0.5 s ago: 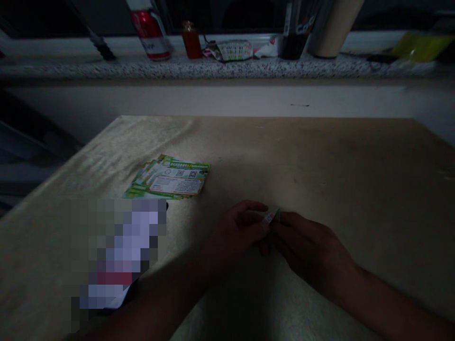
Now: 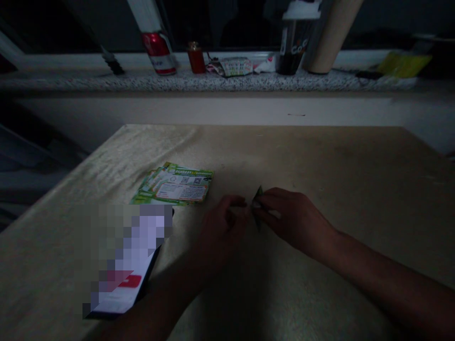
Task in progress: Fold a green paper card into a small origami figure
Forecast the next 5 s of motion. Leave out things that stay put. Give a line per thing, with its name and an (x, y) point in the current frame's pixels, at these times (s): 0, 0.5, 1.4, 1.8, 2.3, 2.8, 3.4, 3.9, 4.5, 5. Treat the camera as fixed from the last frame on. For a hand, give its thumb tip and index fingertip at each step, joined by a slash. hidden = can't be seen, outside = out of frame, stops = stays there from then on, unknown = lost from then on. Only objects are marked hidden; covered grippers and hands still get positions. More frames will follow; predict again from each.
small folded paper origami figure: (257, 206) (233, 177) stops
green printed paper card: (183, 185) (183, 185) (181, 180) (181, 177) (285, 202) (293, 227) (289, 234) (290, 238) stops
left hand: (249, 211)/(246, 205) (212, 201)/(212, 196) (193, 195)/(195, 203) (191, 190)/(193, 196) (302, 242)/(294, 249) (289, 239)/(270, 219) (288, 239)/(282, 229) (281, 230)/(277, 229) (280, 233)/(281, 226) (277, 232)/(279, 219)
right hand: (257, 211)/(255, 212) (234, 183)/(235, 186) (249, 199)/(246, 197) (259, 221)/(254, 225) (308, 211)/(291, 197) (289, 227)/(291, 203) (294, 224)/(290, 215) (290, 225)/(290, 219) (288, 227)/(292, 221) (287, 230)/(294, 222)

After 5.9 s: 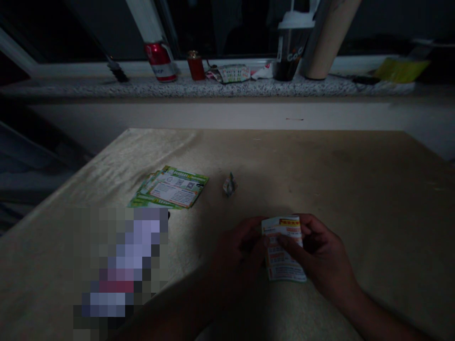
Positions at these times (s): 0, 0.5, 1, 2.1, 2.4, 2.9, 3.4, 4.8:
green printed paper card: (283, 248) (284, 248) (282, 249) (279, 258) (277, 255) (275, 263) (271, 261) (262, 244)
left hand: (270, 240)/(274, 226) (269, 238)/(274, 226) (260, 231)/(263, 231) (262, 233)/(261, 238) (259, 232)/(260, 237) (257, 231)/(259, 238) (253, 227)/(254, 232) (247, 218)/(249, 224)
right hand: (279, 237)/(286, 228) (279, 238)/(287, 229) (277, 239)/(285, 230) (285, 237)/(284, 240) (284, 235)/(284, 243) (286, 238)/(285, 249) (291, 229)/(289, 243) (283, 229)/(280, 231)

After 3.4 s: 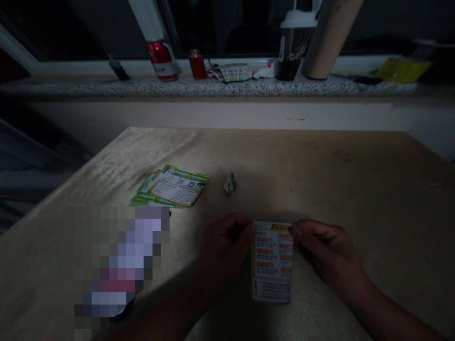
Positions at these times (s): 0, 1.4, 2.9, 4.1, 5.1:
green printed paper card: (272, 260) (263, 243) (261, 245) (272, 243) (274, 248)
left hand: (254, 227)/(255, 232) (248, 218)/(250, 223) (248, 219)/(247, 225) (261, 227)/(264, 232) (265, 232)/(267, 236)
right hand: (292, 229)/(290, 243) (284, 229)/(280, 231) (279, 273)/(272, 230) (283, 242)/(285, 248) (289, 237)/(288, 242)

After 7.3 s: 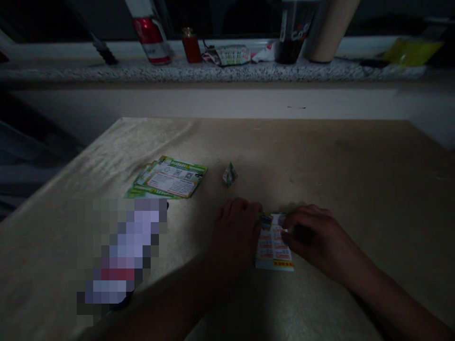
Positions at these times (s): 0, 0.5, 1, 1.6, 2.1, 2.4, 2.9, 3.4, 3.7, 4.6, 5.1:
green printed paper card: (274, 242) (277, 243) (278, 243) (278, 242) (278, 243) (277, 242) (274, 241) (273, 242) (274, 242) (277, 228) (279, 233)
left hand: (258, 224)/(260, 217) (271, 246)/(273, 229) (266, 249)/(278, 231) (267, 246)/(280, 231) (270, 249)/(280, 231) (271, 251)/(279, 232) (277, 262)/(276, 229) (273, 279)/(272, 225) (271, 272)/(271, 234) (273, 236)/(273, 227) (272, 238)/(269, 248)
right hand: (286, 234)/(285, 233) (288, 231)/(288, 230) (290, 217)/(289, 222) (284, 221)/(282, 222) (287, 233)/(281, 223) (290, 243)/(282, 222) (296, 260)/(282, 221) (298, 272)/(281, 219) (297, 266)/(282, 223) (294, 235)/(293, 235) (291, 237)/(290, 238)

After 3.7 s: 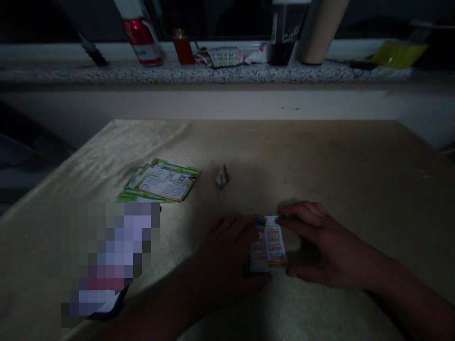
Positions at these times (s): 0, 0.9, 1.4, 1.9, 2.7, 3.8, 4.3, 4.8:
green printed paper card: (268, 244) (269, 230) (271, 236) (270, 242) (274, 237) (279, 251) (291, 252) (281, 238)
left hand: (264, 275)/(264, 237) (264, 240)/(263, 231) (264, 241)/(261, 252) (263, 238)/(254, 254) (263, 239)/(264, 241) (268, 241)/(265, 244) (265, 244)/(261, 248) (264, 238)/(261, 235)
right hand: (291, 268)/(275, 225) (286, 237)/(285, 238) (283, 239)/(282, 241) (277, 246)/(278, 251) (283, 237)/(286, 241) (287, 232)/(288, 236) (296, 224)/(296, 229) (296, 225)/(292, 224)

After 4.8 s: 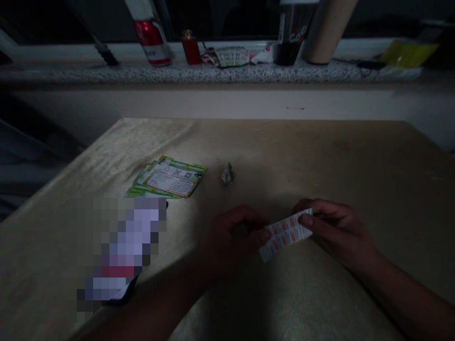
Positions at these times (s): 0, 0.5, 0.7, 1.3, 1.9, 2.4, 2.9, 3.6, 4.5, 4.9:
green printed paper card: (286, 234) (275, 249) (279, 253) (287, 249) (278, 252) (277, 224) (289, 229) (277, 216) (279, 222) (276, 224)
left hand: (269, 233)/(266, 231) (274, 241)/(268, 236) (279, 254)/(276, 247) (267, 237)/(263, 232) (257, 218)/(253, 218) (265, 230)/(256, 205) (271, 248)/(280, 216) (270, 227)/(273, 230) (269, 229)/(265, 237) (263, 221)/(264, 222)
right hand: (300, 222)/(297, 221) (297, 235)/(295, 238) (295, 239)/(293, 242) (307, 235)/(294, 229) (319, 228)/(314, 232) (303, 214)/(303, 224) (303, 210)/(302, 218) (293, 214)/(295, 206) (295, 217)/(294, 213) (294, 218)/(292, 212)

